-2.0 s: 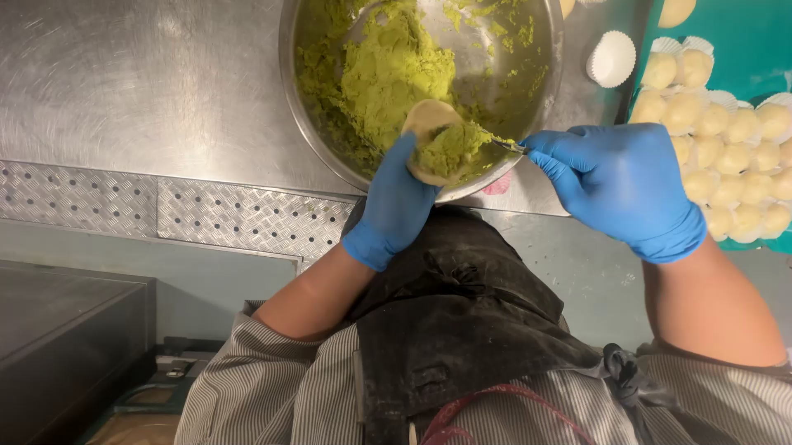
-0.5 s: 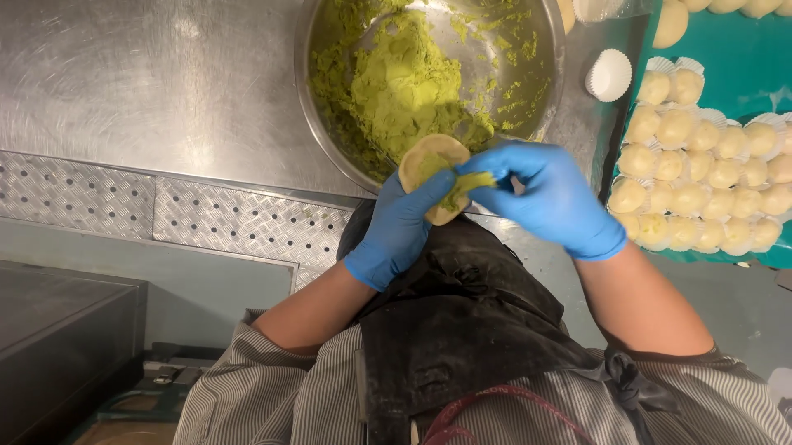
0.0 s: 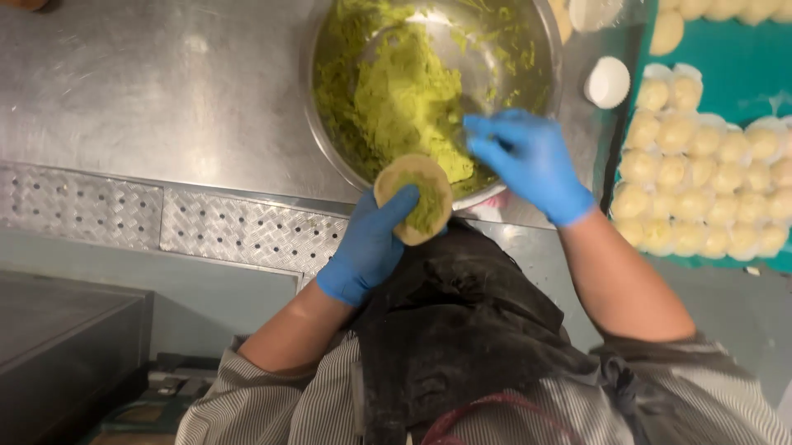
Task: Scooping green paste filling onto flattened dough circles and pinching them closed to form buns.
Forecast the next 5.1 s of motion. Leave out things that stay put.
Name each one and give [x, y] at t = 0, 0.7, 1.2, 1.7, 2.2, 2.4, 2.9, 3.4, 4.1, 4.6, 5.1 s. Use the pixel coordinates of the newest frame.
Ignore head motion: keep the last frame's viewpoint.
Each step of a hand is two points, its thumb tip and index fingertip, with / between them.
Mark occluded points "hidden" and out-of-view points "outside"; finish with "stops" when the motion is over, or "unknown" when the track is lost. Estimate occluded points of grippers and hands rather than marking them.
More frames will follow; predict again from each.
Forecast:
dough circle formed into a filled bun: [413, 198] [529, 233] [655, 281] [645, 242] [625, 266] [650, 244] [654, 256] [649, 237] [647, 221] [665, 256] [669, 263]
metal spoon: [468, 129] [569, 139] stops
left hand: [406, 191]/[411, 179] [556, 238]/[573, 209] [685, 285]/[691, 265] [690, 258]/[707, 224] [662, 252]/[668, 236] [670, 248]/[704, 218] [702, 247]/[694, 241] [697, 245]/[714, 214] [678, 220]/[699, 189] [685, 237]/[690, 216] [679, 262]/[724, 243]
right hand: [470, 145]/[466, 126] [553, 231]/[573, 199] [655, 290]/[695, 237] [661, 238]/[665, 244] [640, 269]/[657, 248] [677, 232]/[683, 233] [659, 260]/[683, 236] [662, 254]/[686, 263] [656, 226]/[678, 217] [674, 262]/[702, 233] [655, 284]/[680, 274]

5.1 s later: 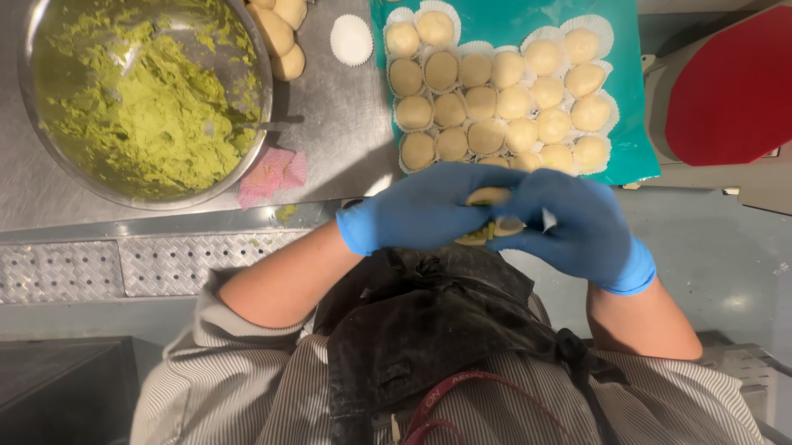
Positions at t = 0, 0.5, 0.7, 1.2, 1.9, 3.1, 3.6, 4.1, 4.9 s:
dough circle formed into a filled bun: [490, 214] [499, 186] [486, 188] [490, 191] [495, 188] [436, 197] [416, 180] [507, 179] [397, 172]
left hand: [483, 212]/[533, 182] [497, 198]/[521, 147] [491, 185]/[515, 150] [484, 178]/[510, 141] [480, 181]/[504, 147] [414, 167]/[452, 148] [383, 126]/[447, 117] [294, 179]/[284, 135] [414, 165]/[407, 135]
right hand: [490, 237]/[509, 221] [515, 192]/[530, 173] [507, 204]/[517, 194] [509, 189]/[520, 167] [505, 204]/[521, 182] [435, 187]/[434, 165] [437, 182]/[435, 150] [525, 137]/[516, 157] [429, 142]/[428, 155]

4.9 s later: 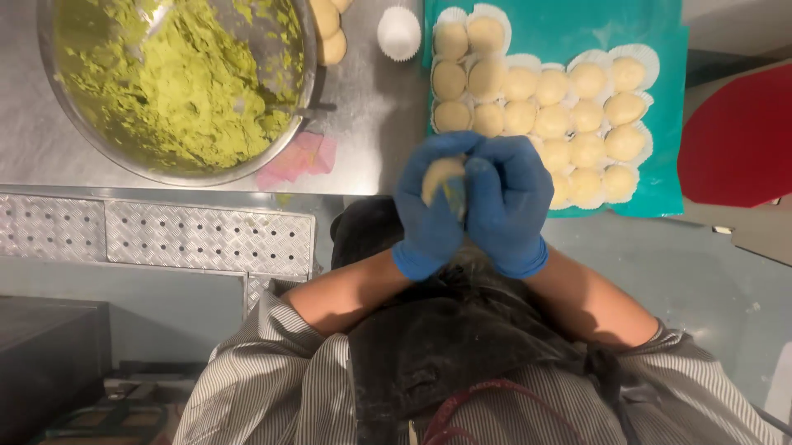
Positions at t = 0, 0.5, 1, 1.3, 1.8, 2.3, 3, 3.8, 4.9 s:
dough circle formed into a filled bun: [444, 183] [437, 188] [474, 183] [464, 184] [478, 190] [487, 202] [486, 162] [464, 224] [491, 267]
left hand: [465, 178]/[462, 147] [420, 181]/[442, 150] [491, 206]/[484, 119] [464, 165]/[496, 145] [460, 155]/[481, 136] [457, 154]/[494, 162] [492, 149]/[509, 113] [405, 143]/[511, 100] [434, 166]/[521, 142]
right hand: [482, 156]/[478, 169] [441, 192]/[444, 169] [495, 161]/[496, 169] [446, 189]/[467, 181] [447, 211]/[479, 153] [443, 251]/[476, 165] [510, 179]/[504, 132] [492, 212]/[472, 174] [473, 250]/[493, 203]

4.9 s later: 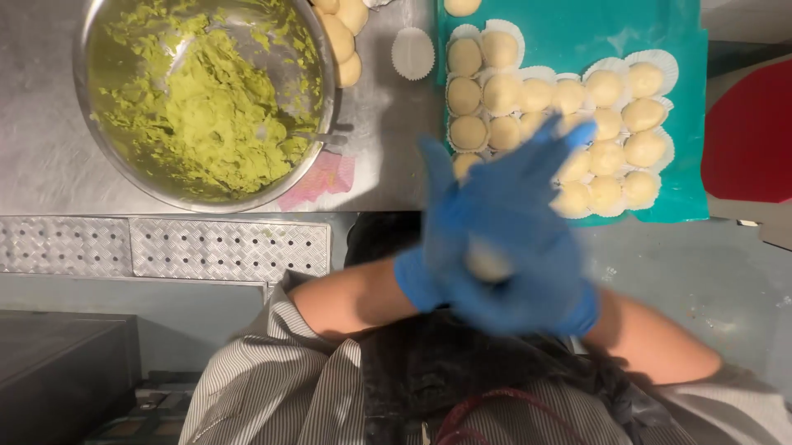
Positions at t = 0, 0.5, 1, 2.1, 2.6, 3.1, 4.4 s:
dough circle formed into a filled bun: [488, 260] [487, 226] [470, 210] [466, 214] [611, 187] [699, 167] [587, 62]
white paper liner: hidden hidden hidden hidden [427, 50] [442, 38] [593, 49]
left hand: [431, 164]/[516, 138] [431, 144]/[530, 146] [396, 119]/[536, 87] [401, 80]/[470, 57] [395, 50]/[398, 44] [405, 40]/[400, 41] [521, 123]/[504, 90]
right hand: [469, 244]/[484, 196] [453, 240]/[469, 181] [448, 221]/[457, 191] [440, 254]/[446, 195] [580, 199]/[576, 186] [663, 195]/[624, 166] [568, 78]/[564, 47]

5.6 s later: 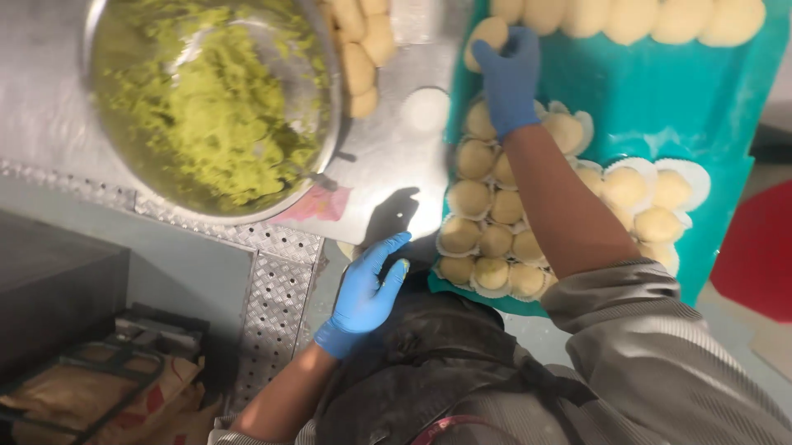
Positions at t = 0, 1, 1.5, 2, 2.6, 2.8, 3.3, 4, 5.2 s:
pale dough round: [486, 41] [276, 294] [300, 323] [294, 318] [255, 321] [244, 322] [212, 299] [182, 214] [188, 210]
metal spoon: [324, 151] [324, 151] [324, 151] [324, 151] [324, 151] [324, 151] [324, 151] [401, 164] [382, 160]
left hand: [404, 268]/[404, 237] [307, 271]/[315, 237] [324, 284]/[340, 252] [307, 292]/[322, 260] [275, 286]/[287, 269] [267, 298]/[277, 271] [246, 311]/[279, 229] [168, 197]/[213, 179] [197, 191]/[241, 172]
right hand: [485, 47]/[505, 32] [359, 254]/[357, 228] [360, 273]/[380, 250] [365, 269]/[365, 267] [336, 285]/[345, 260] [340, 269]/[337, 268] [273, 262]/[275, 255] [426, 152]/[416, 145] [415, 142]/[404, 150]

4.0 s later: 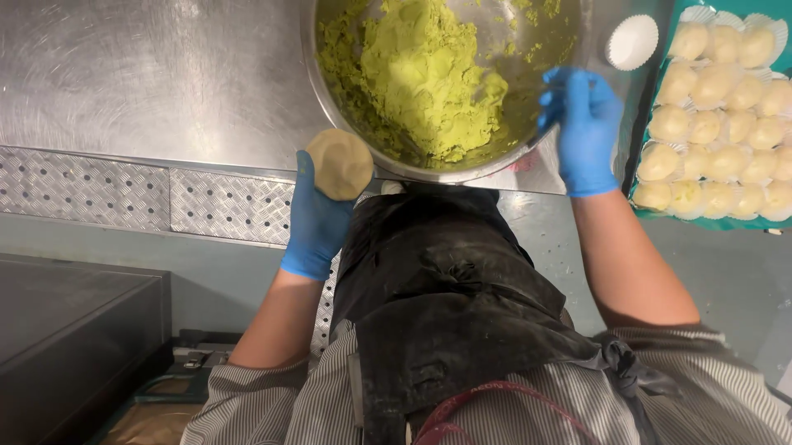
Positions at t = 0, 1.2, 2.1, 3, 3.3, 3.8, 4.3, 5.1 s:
pale dough round: [338, 164] [365, 153] [482, 151] [457, 148] [459, 144] [451, 144] [487, 161] [367, 125]
metal spoon: [547, 96] [545, 88] [563, 134] [574, 113] [564, 132] [630, 65] [565, 86] [565, 86]
left hand: [300, 157]/[332, 139] [335, 145]/[367, 126] [493, 156]/[496, 115] [469, 164]/[461, 116] [467, 154]/[464, 103] [444, 148]/[454, 120] [483, 170]/[494, 134] [367, 126]/[366, 102]
right hand: [579, 79]/[559, 76] [600, 57]/[576, 71] [635, 86]/[607, 105] [721, 87]/[678, 98] [684, 127]/[645, 135] [785, 76]/[726, 72] [562, 137]/[589, 66] [499, 117]/[498, 99]

